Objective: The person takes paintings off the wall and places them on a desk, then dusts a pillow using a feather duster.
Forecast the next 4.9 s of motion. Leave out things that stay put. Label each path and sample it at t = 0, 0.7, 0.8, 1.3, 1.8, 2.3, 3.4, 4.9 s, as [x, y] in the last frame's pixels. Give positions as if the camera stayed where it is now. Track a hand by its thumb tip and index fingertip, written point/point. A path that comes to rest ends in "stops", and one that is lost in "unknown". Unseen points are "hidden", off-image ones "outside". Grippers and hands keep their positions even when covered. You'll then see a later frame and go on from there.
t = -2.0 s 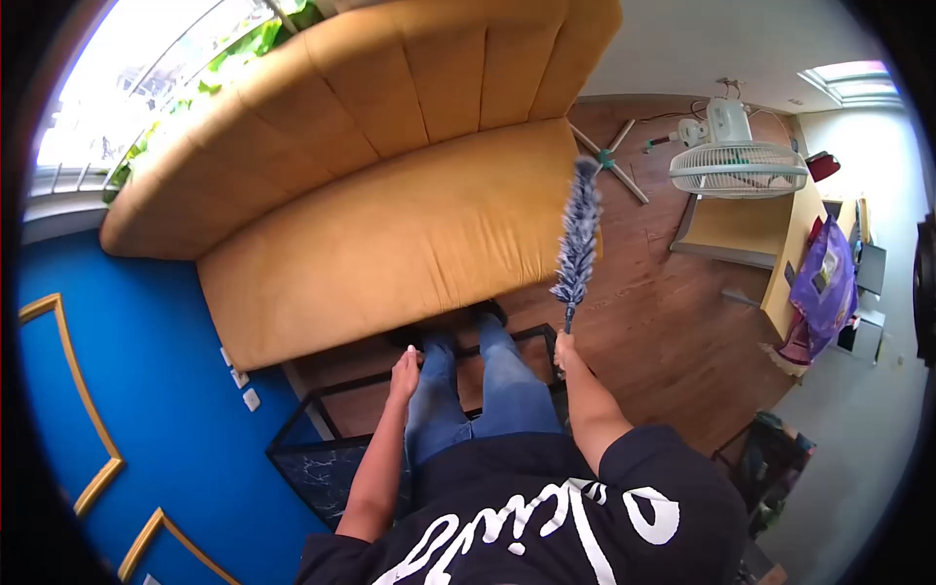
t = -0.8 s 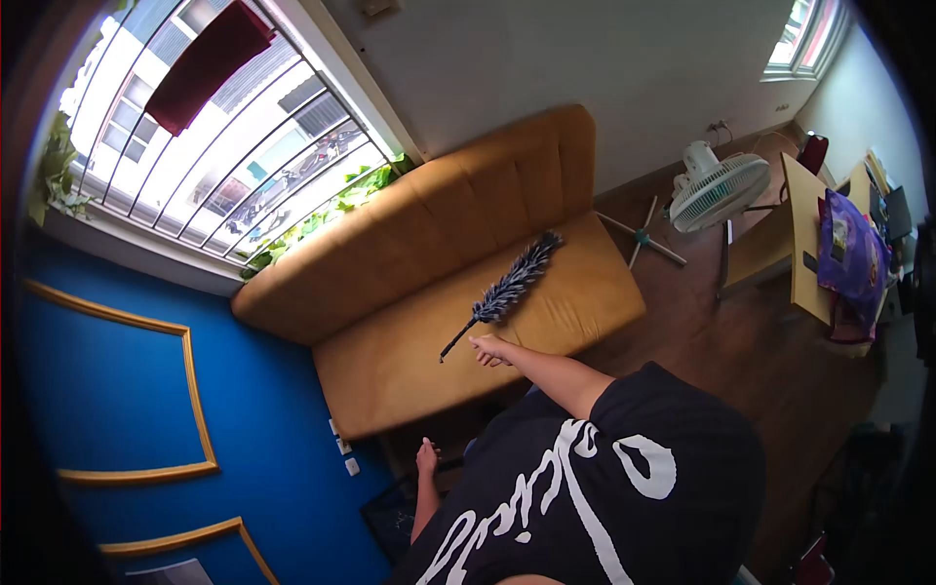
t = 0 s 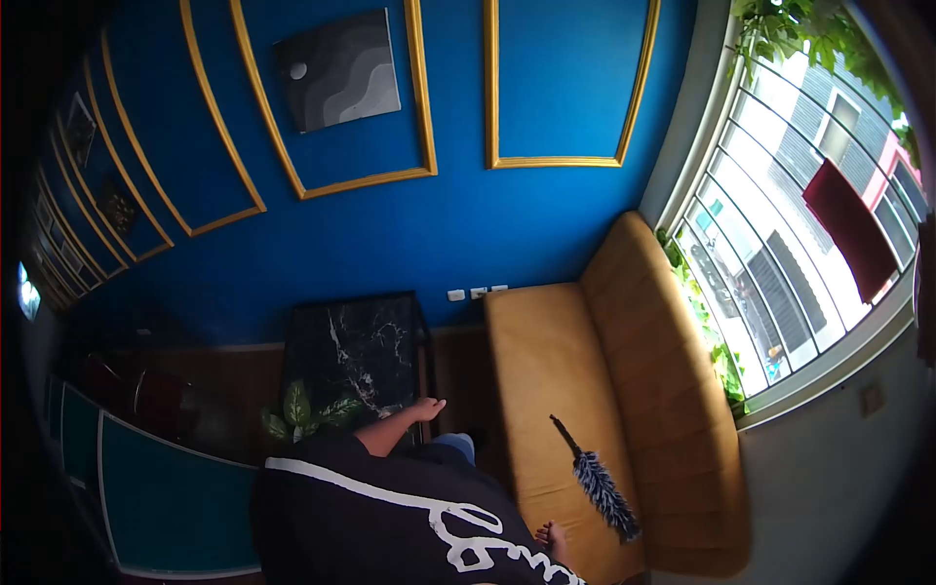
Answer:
grey feather duster: [594, 477] [594, 477] [594, 477] [594, 477] [594, 477] [594, 477] [589, 489] [565, 500]
grey moon and waves painting: [339, 72] [339, 72] [339, 72] [345, 74] [362, 84] [521, 267] [537, 398] outside
left hand: [447, 400]/[436, 408] [309, 146]/[300, 149] [306, 129]/[287, 132] [315, 107]/[290, 108] [301, 122]/[304, 121] [487, 258]/[484, 254] [517, 381]/[519, 375] [547, 529]/[559, 528]
right hand: [550, 519]/[542, 525] [452, 185]/[448, 187] [422, 146]/[422, 143] [380, 100]/[397, 98] [420, 104]/[428, 110] [527, 353]/[512, 366] [579, 462]/[572, 464] outside

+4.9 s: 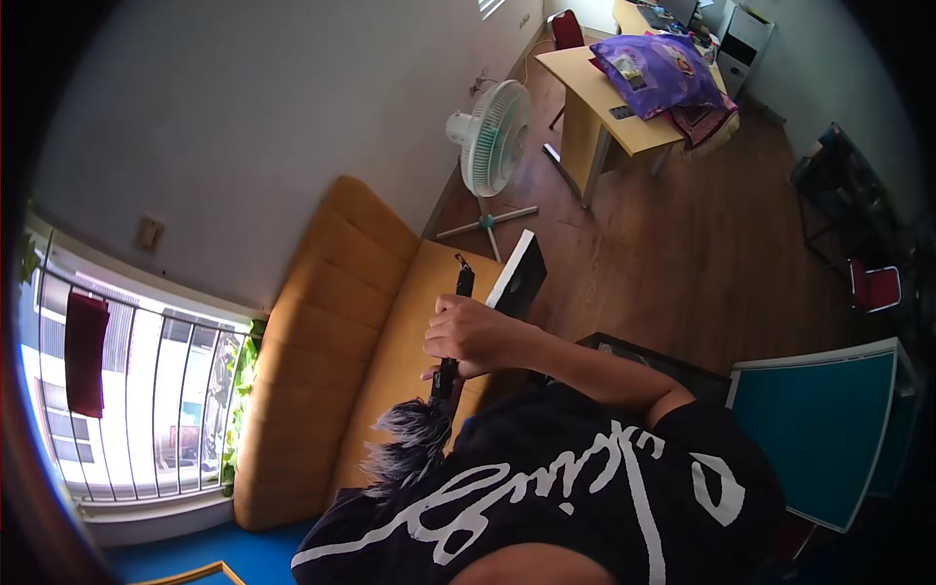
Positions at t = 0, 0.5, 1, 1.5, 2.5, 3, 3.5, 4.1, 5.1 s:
grey feather duster: [411, 439] [478, 269] [560, 88] [676, 61] [754, 72] [778, 74] [781, 70] [786, 53] [780, 61]
grey moon and waves painting: [518, 281] [623, 224] [684, 145] [754, 142] [792, 115] [781, 92] [760, 67] [746, 55] [710, 53]
left hand: [449, 407]/[440, 397] [599, 235]/[592, 229] [656, 143]/[652, 136] [729, 132]/[725, 129] [774, 107]/[772, 112] [775, 86]/[771, 84] [758, 58]/[752, 57] [749, 51]/[744, 52] [725, 50]/[723, 52]
right hand: [437, 375]/[449, 353] [671, 260]/[679, 262] [667, 250]/[646, 253] [722, 247]/[706, 238] [798, 177]/[785, 176] [806, 175]/[798, 174] [761, 67]/[759, 70] [715, 44]/[713, 39] [722, 56]/[719, 65]

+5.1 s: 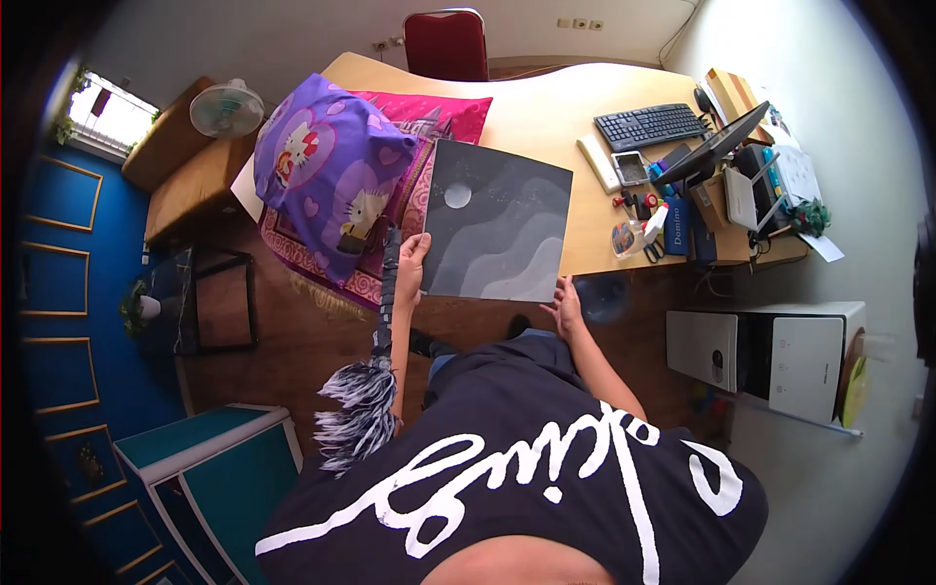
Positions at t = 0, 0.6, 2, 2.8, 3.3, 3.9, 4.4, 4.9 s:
grey feather duster: [357, 415] [384, 387] [391, 417] [355, 473] [300, 449] [237, 390] [192, 329] [114, 262]
grey moon and waves painting: [497, 224] [521, 258] [511, 228] hidden hidden hidden hidden hidden
left hand: [427, 236]/[434, 236] [463, 262]/[470, 264] [403, 384]/[402, 388] [342, 430]/[353, 435] [292, 409]/[303, 415] [220, 339]/[228, 342] [187, 291]/[197, 293] [166, 249]/[175, 244]
right hand: [571, 274]/[556, 278] [582, 291]/[573, 302] [509, 311]/[499, 326] [351, 344]/[358, 343] [281, 327]/[290, 324] [181, 316]/[188, 319] [109, 286]/[110, 304] [106, 238]/[107, 243]

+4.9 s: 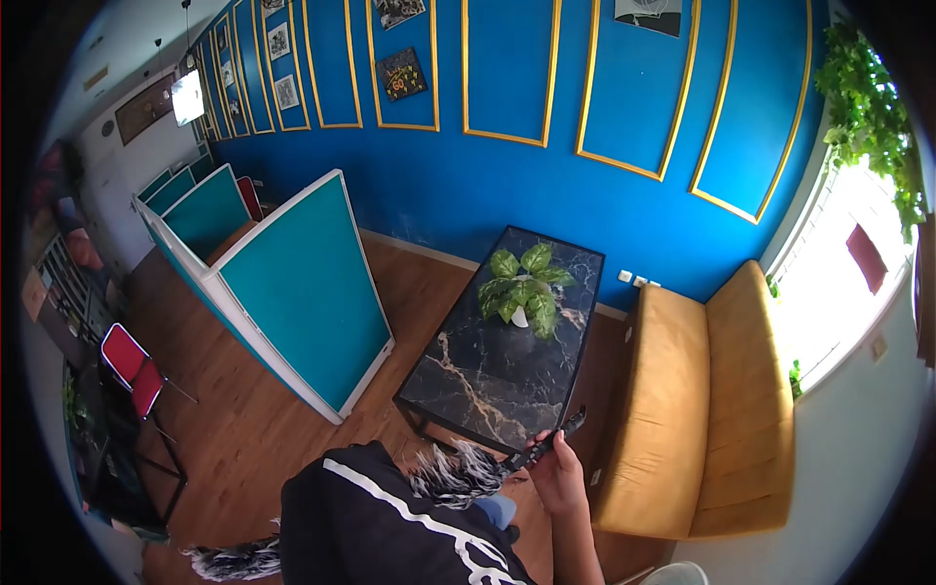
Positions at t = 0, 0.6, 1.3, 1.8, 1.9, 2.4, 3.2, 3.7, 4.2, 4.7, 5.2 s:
grey feather duster: [456, 477] [579, 393] [628, 329] [638, 258] [636, 246] [625, 177] [612, 59] [619, 47] [615, 42] [614, 75] [602, 161]
grey line-art woman painting: [648, 10] [648, 10] [648, 10] [648, 10] [648, 10] [648, 10] [648, 10] [648, 10] [646, 2] [640, 35] [611, 109]
left hand: [495, 503]/[494, 519] [601, 383]/[605, 412] [642, 305]/[642, 322] [654, 241]/[648, 254] [653, 229]/[645, 241] [635, 162]/[629, 165] [618, 39]/[614, 42] [629, 27]/[621, 26] [620, 19]/[613, 20] [618, 57]/[613, 58] [595, 143]/[592, 148]
right hand: [565, 432]/[545, 437] [650, 331]/[636, 339] [678, 299]/[669, 303] [707, 287]/[700, 290] [708, 281]/[701, 283] [684, 197]/[678, 200] [680, 55]/[687, 48] [673, 38]/[680, 31] [677, 35]/[681, 30] [678, 66]/[678, 60] [646, 140]/[647, 138]

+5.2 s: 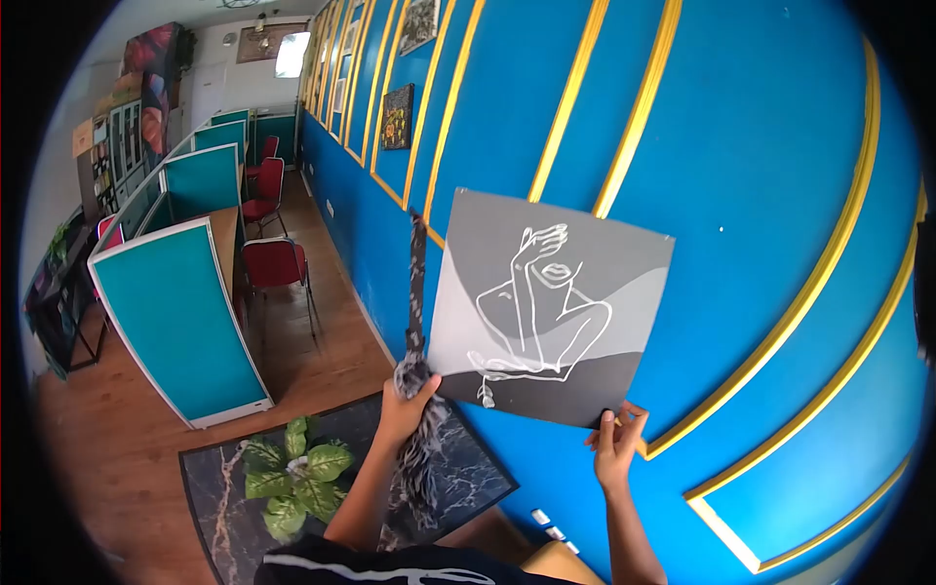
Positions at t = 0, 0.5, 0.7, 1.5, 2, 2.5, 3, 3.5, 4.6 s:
grey feather duster: [418, 424] [355, 502] [352, 539] outside hidden hidden hidden hidden hidden
grey line-art woman painting: [546, 307] [462, 430] [446, 450] [318, 485] outside hidden hidden hidden hidden
left hand: [438, 376]/[428, 382] [374, 475]/[363, 479] [366, 506]/[355, 507] [288, 562]/[274, 561] unknown
right hand: [607, 414]/[619, 407] [502, 497]/[505, 495] [489, 507]/[490, 505] [390, 524]/[395, 512] [235, 574]/[240, 571] unknown

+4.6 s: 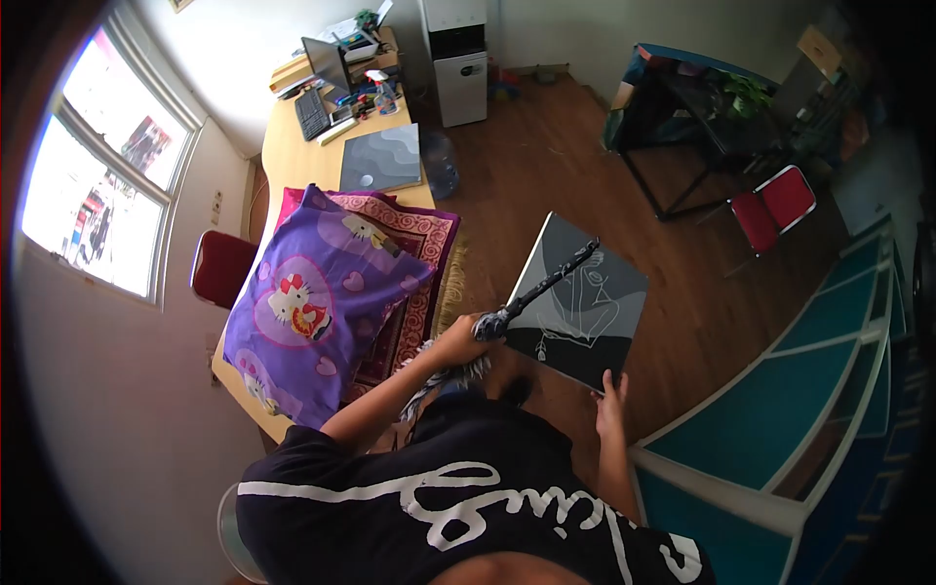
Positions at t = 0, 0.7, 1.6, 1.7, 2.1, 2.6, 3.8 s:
grey feather duster: [465, 355] [420, 207] [426, 175] [425, 181] [423, 181] [420, 178] [467, 200]
grey line-art woman painting: [576, 303] [469, 141] [385, 146] [381, 153] [378, 162] stops
left hand: [500, 341]/[495, 332] [438, 183]/[430, 189] [418, 159]/[417, 171] [417, 166]/[415, 178] [414, 169]/[412, 183] [409, 169]/[398, 179] [458, 181]/[452, 191]
right hand: [609, 371]/[613, 366] [526, 141]/[530, 144] [408, 106]/[407, 108] [404, 113]/[402, 115] [403, 125]/[402, 123] [408, 132]/[405, 125] [453, 140]/[452, 136]

